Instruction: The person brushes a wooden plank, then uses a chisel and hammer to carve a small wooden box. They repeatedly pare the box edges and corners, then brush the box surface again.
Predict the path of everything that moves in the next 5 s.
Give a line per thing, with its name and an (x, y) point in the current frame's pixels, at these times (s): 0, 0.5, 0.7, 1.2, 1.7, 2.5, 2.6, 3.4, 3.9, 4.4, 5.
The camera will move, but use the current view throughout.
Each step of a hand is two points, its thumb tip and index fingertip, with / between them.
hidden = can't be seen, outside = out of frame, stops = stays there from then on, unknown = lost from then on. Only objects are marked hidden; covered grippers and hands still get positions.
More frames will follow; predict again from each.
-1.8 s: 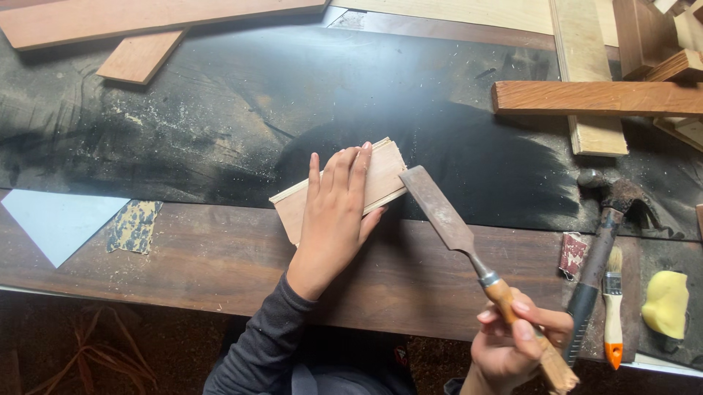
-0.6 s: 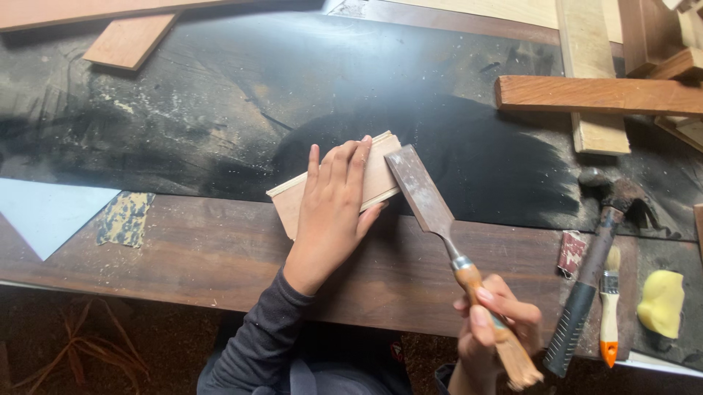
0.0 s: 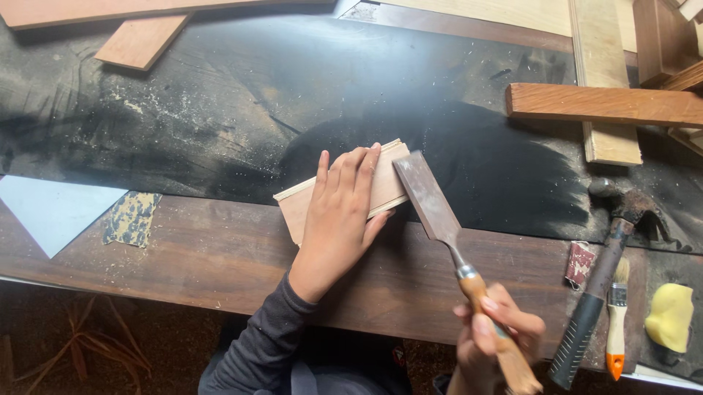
wide chisel with wooden handle: (462, 267) (466, 275) (455, 257) (457, 254) (447, 251) (494, 233) (497, 237) (551, 294) (563, 287) (569, 288) (569, 293)
left hand: (388, 213)/(373, 144) (387, 211)/(371, 142) (387, 210)/(371, 142) (387, 212)/(371, 143) (385, 212)/(370, 143) (420, 223)/(420, 171) (452, 245)/(460, 201) (559, 312)/(550, 312) (581, 311)/(552, 302) (605, 331)/(580, 322) outside/(680, 388)
right hand: (481, 311)/(491, 306) (489, 313)/(495, 307) (478, 303)/(488, 297) (482, 305)/(490, 299) (467, 298)/(480, 291) (497, 279)/(500, 269) (499, 284)/(503, 274) (525, 344)/(564, 335) (550, 376)/(594, 347) (566, 384)/(608, 358) (641, 379)/(665, 385)

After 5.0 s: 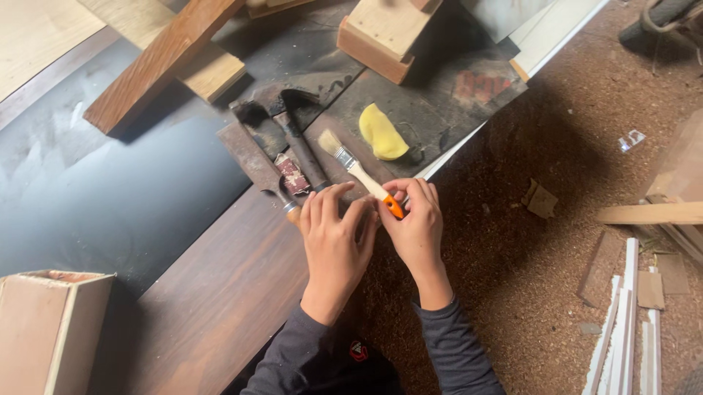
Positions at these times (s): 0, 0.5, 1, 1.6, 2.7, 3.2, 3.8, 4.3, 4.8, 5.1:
small paintbrush with orange-tipped handle: (361, 174) (373, 188) (337, 216) (274, 250) (152, 314) (133, 297) (141, 259) (147, 284) (137, 311) (154, 281)
left hand: (373, 216)/(368, 196) (375, 221)/(371, 190) (336, 253)/(334, 225) (267, 302)/(256, 275) outside outside outside (74, 393)/outside stops
right hand: (380, 201)/(389, 190) (389, 213)/(394, 205) (354, 249)/(354, 236) (296, 292)/(290, 281) (163, 346)/(145, 341) (109, 313)/(106, 314) (97, 292)/(106, 285) (113, 300)/(115, 297) (102, 318)/(103, 315) (115, 299)/(120, 294)

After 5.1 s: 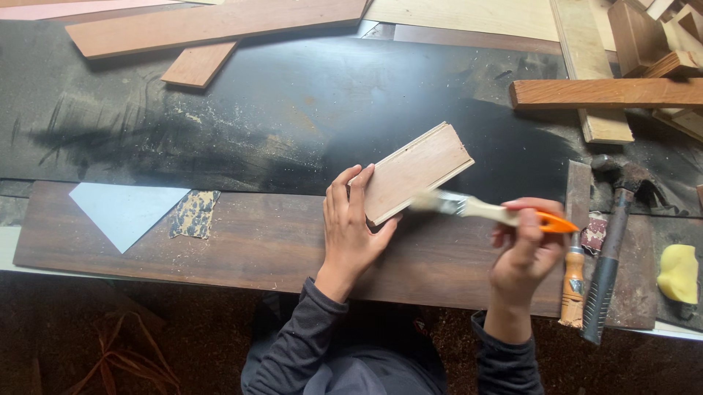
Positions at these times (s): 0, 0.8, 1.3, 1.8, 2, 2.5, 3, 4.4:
small paintbrush with orange-tipped handle: (491, 212) (489, 204) (452, 204) (505, 167) (450, 199) (482, 162) (470, 171) (441, 175)
left hand: (394, 219)/(369, 167) (396, 217)/(363, 165) (394, 220)/(364, 166) (394, 218)/(362, 167) (393, 217)/(362, 166) (393, 218)/(362, 167) (393, 220)/(361, 168) (397, 218)/(350, 176)
right hand: (525, 211)/(512, 207) (513, 204)/(503, 199) (491, 203)/(482, 198) (499, 191)/(494, 184) (493, 190)/(482, 186) (487, 184)/(482, 177) (505, 174)/(494, 168) (465, 188)/(454, 185)

